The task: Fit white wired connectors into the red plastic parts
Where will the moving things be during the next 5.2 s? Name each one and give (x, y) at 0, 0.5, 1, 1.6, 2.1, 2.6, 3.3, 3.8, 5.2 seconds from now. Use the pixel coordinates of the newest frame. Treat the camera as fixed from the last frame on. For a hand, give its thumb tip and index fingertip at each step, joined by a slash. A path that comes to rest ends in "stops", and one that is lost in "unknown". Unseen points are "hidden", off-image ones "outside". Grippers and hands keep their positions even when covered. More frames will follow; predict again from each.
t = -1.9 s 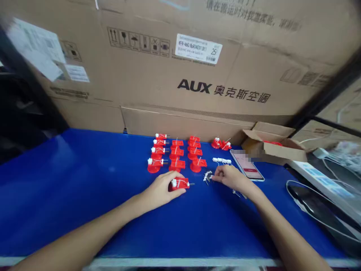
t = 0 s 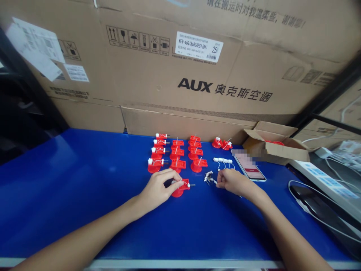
small white-capped black pin: (215, 182) (197, 175) (189, 181) (188, 182) (188, 182) (188, 181) (189, 182) (188, 183) hidden
left hand: (183, 182)/(182, 185) (182, 183)/(184, 185) (183, 183)/(186, 185) (184, 184)/(187, 186) (186, 182)/(189, 180) (187, 182)/(189, 186) (188, 180)/(187, 188) stops
right hand: (220, 185)/(220, 186) (201, 175)/(199, 177) (194, 182)/(191, 182) (194, 184)/(189, 185) (194, 183)/(188, 182) (197, 182)/(188, 181) (197, 184)/(188, 183) (192, 188)/(190, 190) (191, 186)/(190, 190)

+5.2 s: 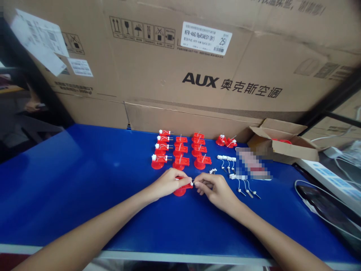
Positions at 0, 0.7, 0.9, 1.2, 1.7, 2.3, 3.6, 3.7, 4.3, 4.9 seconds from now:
left hand: (191, 179)/(190, 185) (192, 180)/(190, 186) (191, 180)/(190, 186) (192, 181)/(190, 187) (191, 181)/(189, 188) (192, 182)/(189, 188) (191, 183)/(189, 190) (191, 182)/(189, 188) (190, 189)/(191, 181) (193, 191)/(194, 184)
right hand: (195, 183)/(194, 187) (197, 184)/(194, 188) (197, 183)/(195, 188) (198, 185)/(194, 189) (198, 186)/(192, 187) (200, 188)/(193, 191) (196, 189)/(192, 191) (197, 188)/(192, 191) (195, 179)/(194, 177) (196, 178)/(195, 184)

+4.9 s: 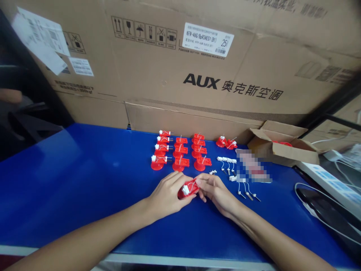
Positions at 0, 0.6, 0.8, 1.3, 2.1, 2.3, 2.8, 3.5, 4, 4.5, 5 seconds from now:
red plastic part with round base: (188, 189) (189, 188) (189, 187) (188, 167) (179, 137) (179, 138) hidden hidden (183, 138) stops
red plastic part with round base: (199, 137) (199, 137) (199, 137) (199, 137) (199, 137) (199, 137) (199, 139) (208, 150) (197, 190) stops
left hand: (193, 193)/(194, 185) (194, 193)/(196, 183) (195, 194)/(196, 180) (191, 173)/(194, 162) (183, 136)/(183, 134) (184, 133)/(184, 132) (202, 134)/(201, 132) (208, 146)/(205, 146) (196, 198)/(199, 173) stops
right hand: (196, 180)/(195, 185) (197, 178)/(198, 186) (197, 177)/(198, 185) (209, 169)/(200, 174) (214, 164)/(206, 170) (212, 165)/(205, 170) (212, 165)/(205, 170) (228, 161)/(221, 167) (216, 162)/(213, 165) (220, 154)/(233, 145) (225, 155)/(224, 148)

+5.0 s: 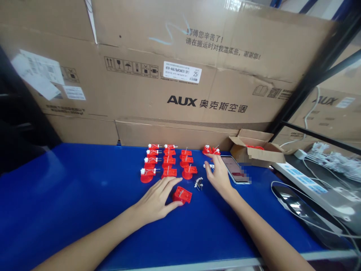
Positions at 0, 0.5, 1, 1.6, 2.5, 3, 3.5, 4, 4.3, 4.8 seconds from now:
red plastic part with round base: (182, 196) (182, 196) (182, 197) (181, 197) (173, 193) (173, 194) (174, 197) (174, 213) (174, 207) (175, 194)
white wired connector: (217, 183) (217, 183) (216, 183) (212, 188) (181, 187) (180, 190) (181, 194) (180, 208) (179, 202) (171, 190)
left hand: (180, 203)/(181, 180) (180, 203)/(184, 188) (180, 202)/(183, 190) (181, 205)/(181, 192) (181, 200)/(179, 187) (181, 199)/(179, 188) (182, 204)/(179, 192) (182, 219)/(182, 202) (185, 218)/(180, 200) (179, 202)/(179, 188)
right hand: (207, 162)/(206, 156) (215, 169)/(216, 171) (215, 181)/(219, 180) (210, 189)/(211, 184) (184, 193)/(184, 184) (182, 196)/(182, 188) (185, 194)/(183, 191) (183, 208)/(181, 197) (181, 201)/(179, 195) (185, 194)/(184, 189)

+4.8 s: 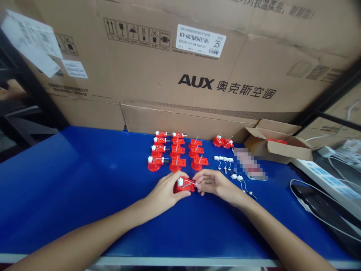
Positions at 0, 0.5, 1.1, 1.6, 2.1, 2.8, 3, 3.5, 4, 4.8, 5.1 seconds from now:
small white-capped black pin: hidden hidden hidden hidden hidden (214, 179) (214, 179) (196, 180) (194, 182) stops
left hand: (189, 194)/(189, 180) (189, 199)/(186, 183) (189, 199)/(185, 184) (189, 199)/(185, 183) (191, 201)/(186, 184) (187, 183)/(186, 181) (187, 183)/(187, 181) (187, 183)/(190, 183) (188, 183)/(191, 184) (190, 184)/(194, 183) (190, 184)/(192, 188)
right hand: (197, 188)/(194, 182) (195, 187)/(195, 185) (194, 187)/(194, 190) (197, 188)/(192, 192) (212, 166)/(211, 167) (215, 184)/(218, 183) (218, 183)/(219, 184) (199, 182)/(199, 183) (197, 183)/(196, 184) (197, 185)/(194, 186) (199, 185)/(193, 188)

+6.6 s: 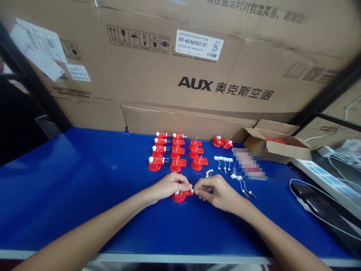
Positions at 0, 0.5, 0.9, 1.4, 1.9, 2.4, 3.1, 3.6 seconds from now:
right hand: (197, 192)/(195, 196) (198, 193)/(193, 197) (199, 192)/(191, 197) (197, 193)/(190, 195) (198, 192)/(192, 196) (197, 192)/(193, 195) (193, 193)/(194, 189) (190, 187)/(190, 185)

